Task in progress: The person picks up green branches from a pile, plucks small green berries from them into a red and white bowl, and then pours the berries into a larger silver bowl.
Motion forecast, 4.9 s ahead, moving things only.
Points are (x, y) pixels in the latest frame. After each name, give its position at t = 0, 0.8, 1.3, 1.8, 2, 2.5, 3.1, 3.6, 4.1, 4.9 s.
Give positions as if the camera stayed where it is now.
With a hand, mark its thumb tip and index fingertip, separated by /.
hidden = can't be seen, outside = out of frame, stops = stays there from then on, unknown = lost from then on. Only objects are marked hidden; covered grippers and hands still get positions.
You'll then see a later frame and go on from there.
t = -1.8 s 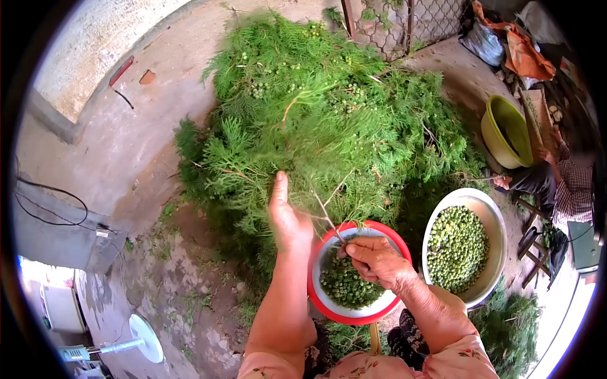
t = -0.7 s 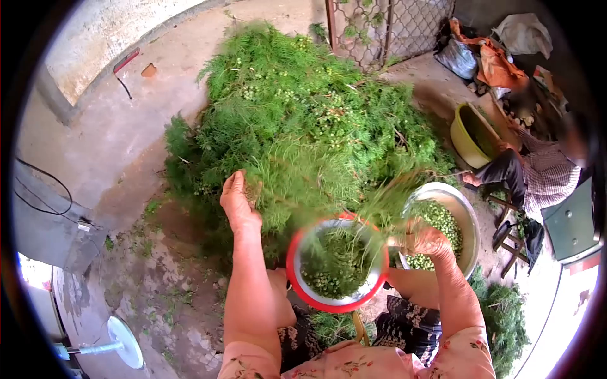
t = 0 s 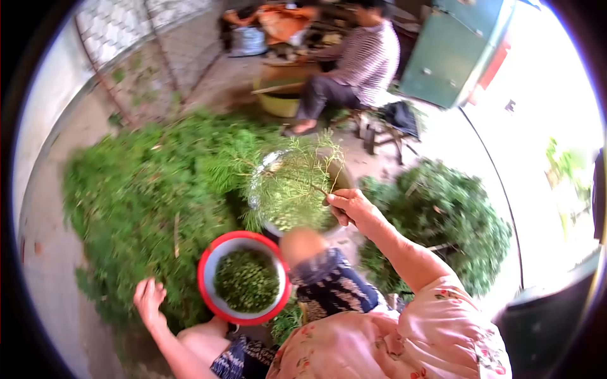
cypress branch with dense berries: hidden hidden (155, 183) (155, 183) (155, 183) (155, 183) (149, 183) (153, 193) (173, 209) (145, 210)
left hand: (150, 279)/(151, 278) (170, 280)/(171, 279) (146, 287)/(147, 286) (194, 256)/(191, 256) (190, 250)/(185, 249) (184, 250)/(180, 245) (172, 256)/(171, 249) (181, 257)/(180, 249) (181, 260)/(180, 254) (145, 257)/(136, 248)
right hand: (332, 197)/(333, 208) (372, 196)/(369, 193) (266, 242)/(264, 237) (220, 268)/(221, 269) (206, 255)/(205, 255) (166, 199)/(164, 187) (158, 190)/(156, 177) (157, 205)/(159, 203) (181, 245)/(177, 233) (127, 237)/(123, 231)

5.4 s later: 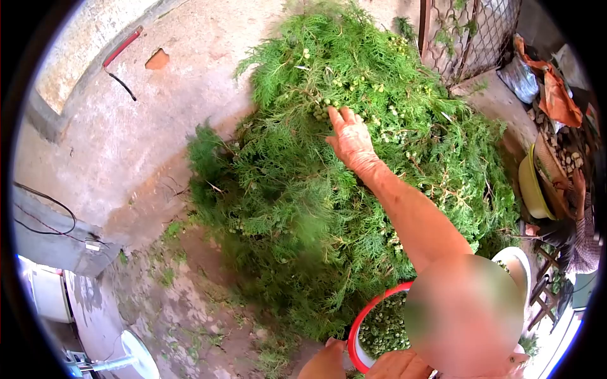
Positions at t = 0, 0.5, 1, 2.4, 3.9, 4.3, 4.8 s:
cypress branch with thick brown stem: (322, 109) (314, 116) (307, 149) (327, 235) stops
left hand: (433, 367)/(437, 342) (411, 350)/(414, 323) (422, 356)/(423, 330) (443, 329)/(447, 300) (462, 341)/(459, 335) (457, 355)/(458, 352) (456, 348)/(460, 342)
right hand: (330, 139)/(331, 109) (320, 136)/(311, 99) (338, 177)/(334, 154) (370, 90)/(394, 53) (439, 241)/(441, 228) (453, 277)/(450, 276) (419, 271)/(416, 266)

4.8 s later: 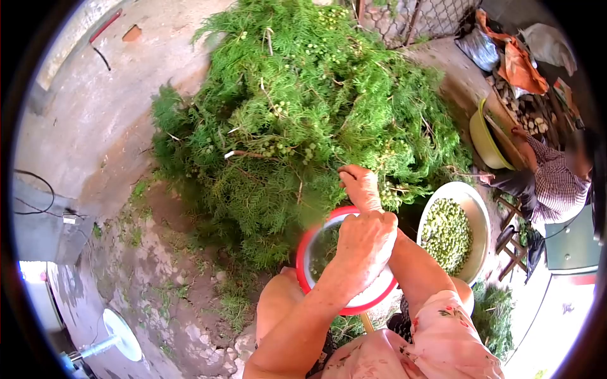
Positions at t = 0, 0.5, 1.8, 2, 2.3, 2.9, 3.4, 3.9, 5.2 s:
small cypress sprig with berries: (327, 169) (318, 173) (355, 145) (357, 165) (362, 172) (403, 194) (404, 185) (334, 151) (294, 171)
left hand: (384, 234)/(385, 226) (379, 231)/(380, 228) (363, 181)/(363, 175) (393, 200)/(388, 201) (393, 212)/(391, 198) (407, 206)/(388, 204) (399, 184)/(375, 203) (346, 166)/(340, 189) (293, 154)/(289, 153)
right hand: (341, 174)/(339, 171) (331, 187)/(331, 185) (395, 170)/(396, 186) (390, 221)/(385, 234) (404, 228)/(397, 224) (408, 240)/(407, 248) (412, 243)/(401, 262) (399, 265)/(400, 271) (348, 263)/(347, 262)

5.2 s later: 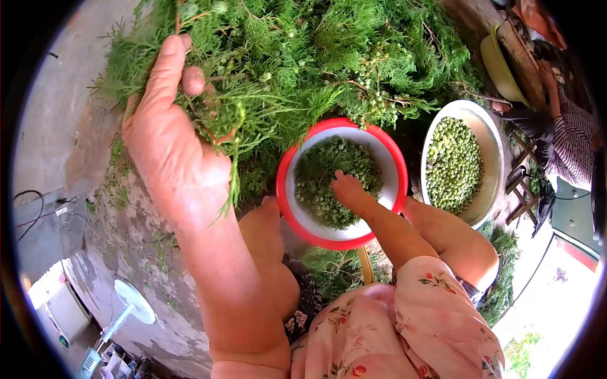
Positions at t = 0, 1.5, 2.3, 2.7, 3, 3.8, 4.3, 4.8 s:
small cypress sprig with berries: (190, 66) (234, 77) (237, 120) (365, 304) (389, 350) (349, 316) (321, 300) (329, 293)
left hand: (174, 41)/(178, 44) (216, 36)/(225, 39) (241, 118)/(252, 110) (362, 315)/(366, 302) (383, 357)/(381, 353) (375, 319)/(375, 299) (351, 297)/(350, 290) (361, 300)/(359, 296)
right hand: (339, 189)/(338, 187) (341, 191)/(336, 187) (348, 241)/(345, 231) (424, 287)/(424, 274) (416, 370)/(456, 350) (378, 331)/(369, 312) (390, 303)/(385, 274) (372, 291)/(370, 286)

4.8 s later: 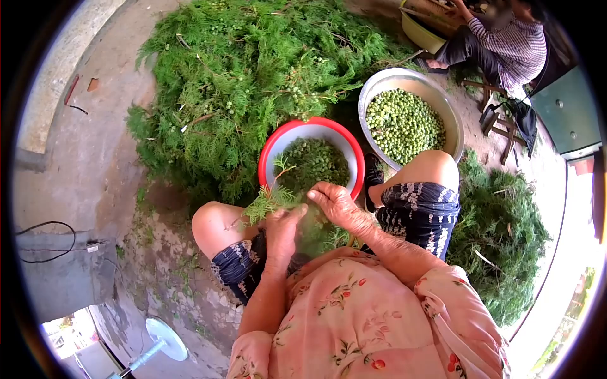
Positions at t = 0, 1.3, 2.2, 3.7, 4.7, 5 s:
small cypress sprig with berries: (272, 199) (288, 209) (288, 215) (267, 216) (270, 207) (271, 206)
left hand: (303, 206)/(303, 205) (319, 217)/(319, 217) (326, 219)/(323, 221) (282, 206)/(286, 210) (287, 199)/(289, 201) (286, 199)/(288, 200)
right hand: (309, 195)/(312, 198) (318, 185)/(323, 204) (320, 183)/(322, 198) (353, 154)/(344, 162) (308, 206)/(308, 211) (316, 197)/(310, 209)

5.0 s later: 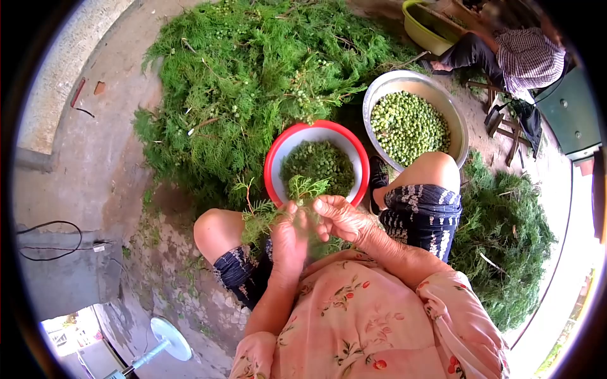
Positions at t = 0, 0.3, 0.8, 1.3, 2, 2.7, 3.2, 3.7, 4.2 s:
small cypress sprig with berries: (275, 208) (264, 197) (285, 216) (261, 212) (289, 212) (347, 165) hidden hidden hidden
left hand: (289, 201)/(292, 202) (266, 200)/(274, 200) (304, 203)/(309, 205) (278, 199)/(284, 206) (300, 220)/(300, 215) (309, 212)/(304, 209) (302, 216)/(301, 214) (300, 214)/(300, 213) (297, 196)/(296, 197)
right hand: (319, 200)/(313, 211) (324, 196)/(318, 206) (310, 202)/(309, 204) (325, 189)/(322, 186) (326, 179)/(322, 166) (383, 159)/(376, 167) (492, 185)/(490, 183) (453, 154)/(452, 148) (425, 157)/(425, 151)

